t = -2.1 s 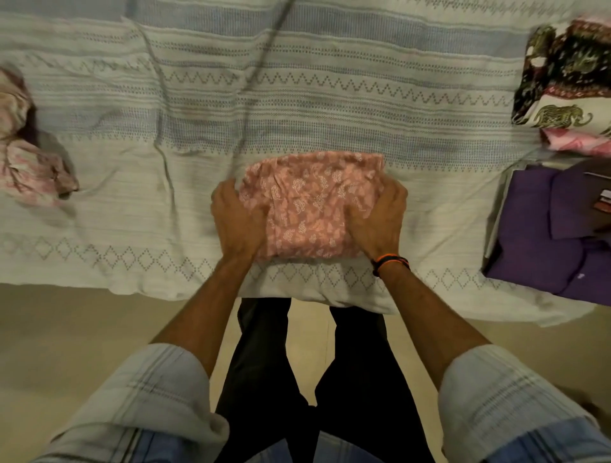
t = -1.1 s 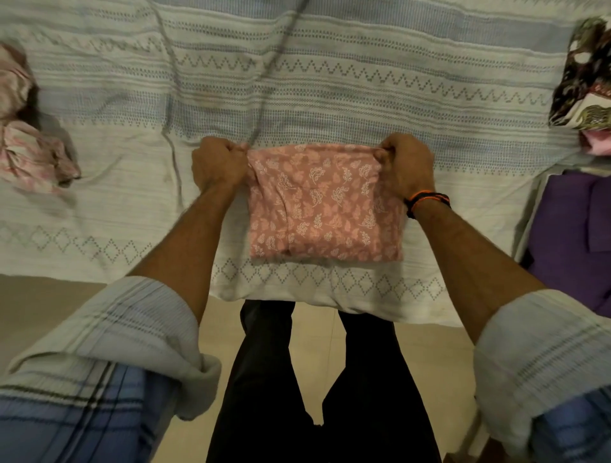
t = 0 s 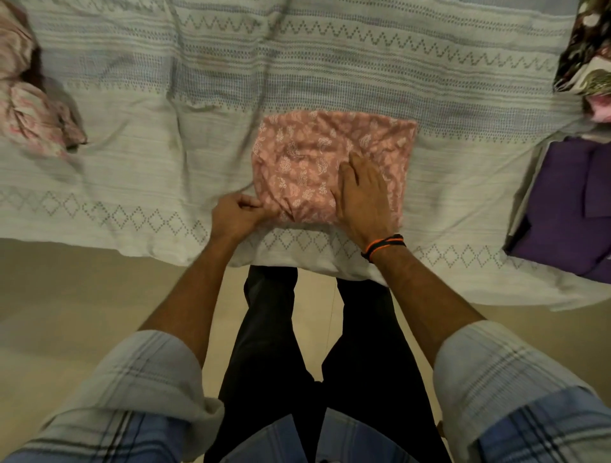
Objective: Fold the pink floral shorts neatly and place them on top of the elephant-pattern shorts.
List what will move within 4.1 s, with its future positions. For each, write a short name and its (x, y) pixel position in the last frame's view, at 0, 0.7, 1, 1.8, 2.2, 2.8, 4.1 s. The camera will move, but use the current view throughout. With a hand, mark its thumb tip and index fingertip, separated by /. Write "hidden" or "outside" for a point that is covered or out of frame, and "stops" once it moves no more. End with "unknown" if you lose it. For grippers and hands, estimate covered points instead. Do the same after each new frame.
salmon-pink leaf-print shorts: (331, 168) (331, 165) (332, 164) (329, 168) (331, 169) (346, 173) outside
left hand: (277, 208)/(263, 209) (272, 229)/(259, 224) (257, 225)/(250, 224) (312, 212)/(285, 144) (297, 183)/(252, 169) (315, 174)/(295, 154) outside
right hand: (336, 188)/(346, 168) (332, 233)/(346, 193) (336, 234)/(346, 193) (328, 193)/(360, 149) (362, 185)/(405, 175) (380, 177)/(399, 158) outside

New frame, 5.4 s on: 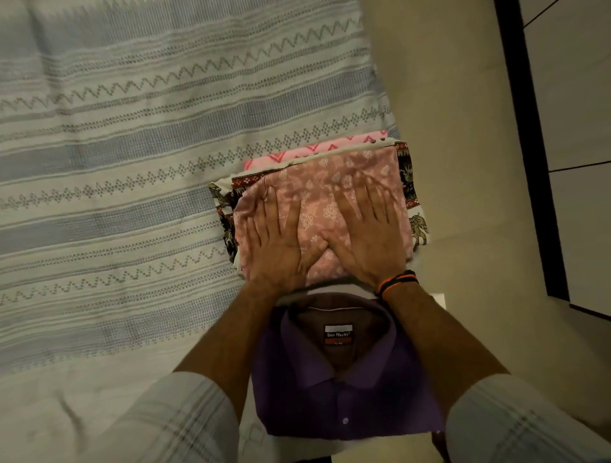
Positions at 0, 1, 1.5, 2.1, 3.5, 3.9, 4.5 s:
salmon-pink leaf-print shorts: (322, 216) (331, 203) stops
left hand: (325, 238)/(293, 193) (240, 432)/(197, 353) outside outside outside outside outside
right hand: (326, 229)/(341, 187) (251, 401)/(281, 336) outside outside outside outside unknown

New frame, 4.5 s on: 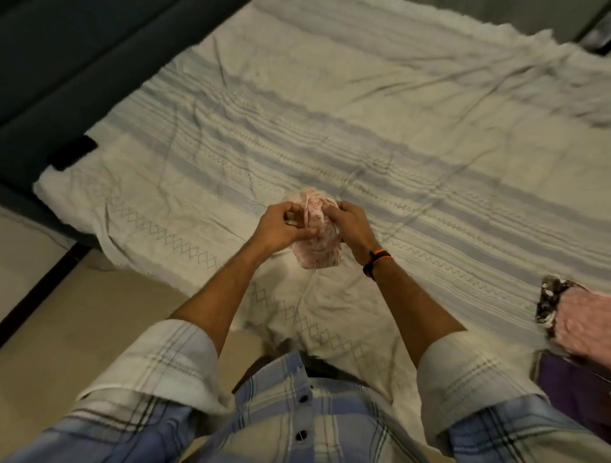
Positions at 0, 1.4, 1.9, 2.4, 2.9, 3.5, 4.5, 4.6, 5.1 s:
white and pink floral shorts: (314, 227) (558, 269) (505, 214) (481, 219) (503, 237) (509, 220) (482, 268) (484, 256) (504, 238)
left hand: (316, 237)/(305, 222) (585, 212)/(573, 193) (553, 154)/(551, 146) (473, 148)/(481, 147) (501, 164)/(486, 147) (506, 162)/(480, 146) (478, 178)/(454, 175) (491, 177)/(465, 177) (533, 202)/(546, 204)
right hand: (322, 206)/(322, 219) outside/(607, 207) (586, 170)/(589, 160) outside outside outside (590, 211)/outside (575, 205)/outside (543, 183)/(532, 196)

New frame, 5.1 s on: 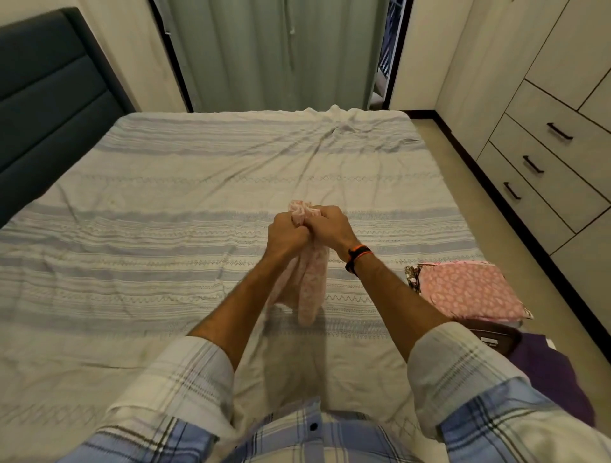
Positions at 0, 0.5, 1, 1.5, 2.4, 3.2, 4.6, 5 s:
white and pink floral shorts: (304, 265) (296, 271) (299, 276) (310, 273) (313, 279) (313, 216) (315, 360) (316, 345)
left hand: (304, 232)/(311, 231) (305, 262)/(313, 242) (295, 253)/(309, 220) (299, 245)/(298, 236) (277, 253)/(284, 256) (278, 202)/(288, 195) (297, 429)/(286, 432) (295, 370)/(289, 376)
right hand: (304, 217)/(302, 228) (304, 235)/(298, 224) (308, 228)/(299, 223) (332, 227)/(319, 214) (357, 253)/(345, 249) (353, 197)/(346, 196) (367, 430)/(369, 434) (354, 368)/(357, 377)

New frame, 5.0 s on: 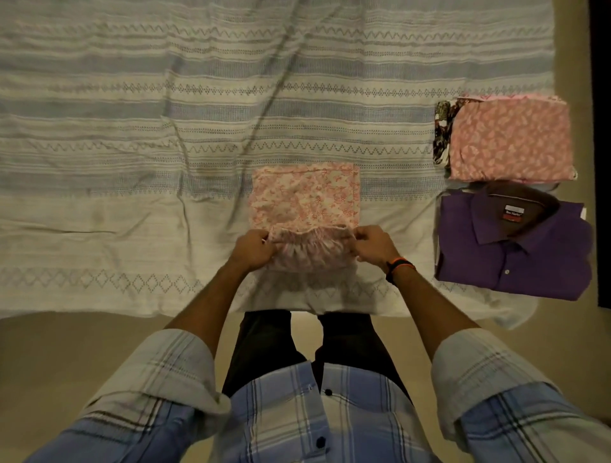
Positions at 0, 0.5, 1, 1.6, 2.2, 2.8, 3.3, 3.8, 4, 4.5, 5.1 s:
white and pink floral shorts: (305, 217) (303, 205) (305, 206) (304, 207) (352, 231) (438, 215) (536, 182) (566, 126) (539, 127) (520, 137) (512, 136)
left hand: (280, 246)/(273, 252) (272, 188)/(271, 190) (278, 209)/(244, 204) (280, 204)/(270, 196) (327, 229)/(315, 213) (422, 205)/(411, 183) (509, 167)/(494, 151) (532, 118)/(518, 105) (500, 125)/(482, 113) (508, 149)/(506, 124) (517, 154)/(502, 128)
right hand: (350, 243)/(352, 250) (334, 181)/(337, 189) (330, 203)/(360, 196) (326, 198)/(336, 191) (383, 213)/(387, 200) (488, 203)/(487, 191) (581, 163)/(578, 151) outside (591, 117)/(589, 111) (533, 151)/(529, 133) (537, 155)/(536, 129)

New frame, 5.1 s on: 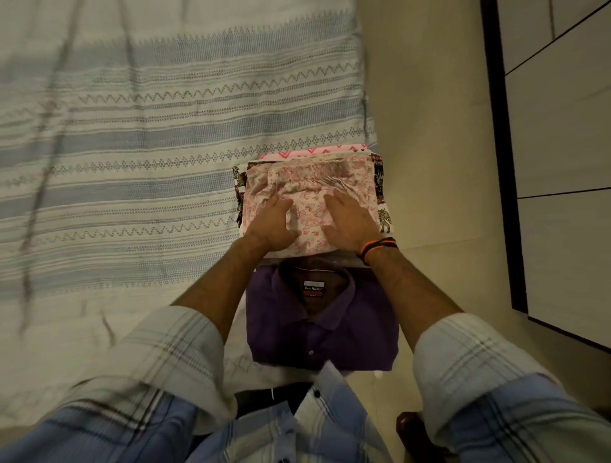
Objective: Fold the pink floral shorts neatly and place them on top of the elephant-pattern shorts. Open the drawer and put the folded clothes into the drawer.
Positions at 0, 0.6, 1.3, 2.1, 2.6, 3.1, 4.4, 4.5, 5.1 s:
left hand: (298, 230)/(289, 197) (294, 332)/(273, 285) (426, 462)/(409, 412) outside/(601, 263) outside outside outside outside outside
right hand: (324, 226)/(328, 192) (334, 310)/(345, 276) outside/(499, 434) outside outside outside outside outside outside

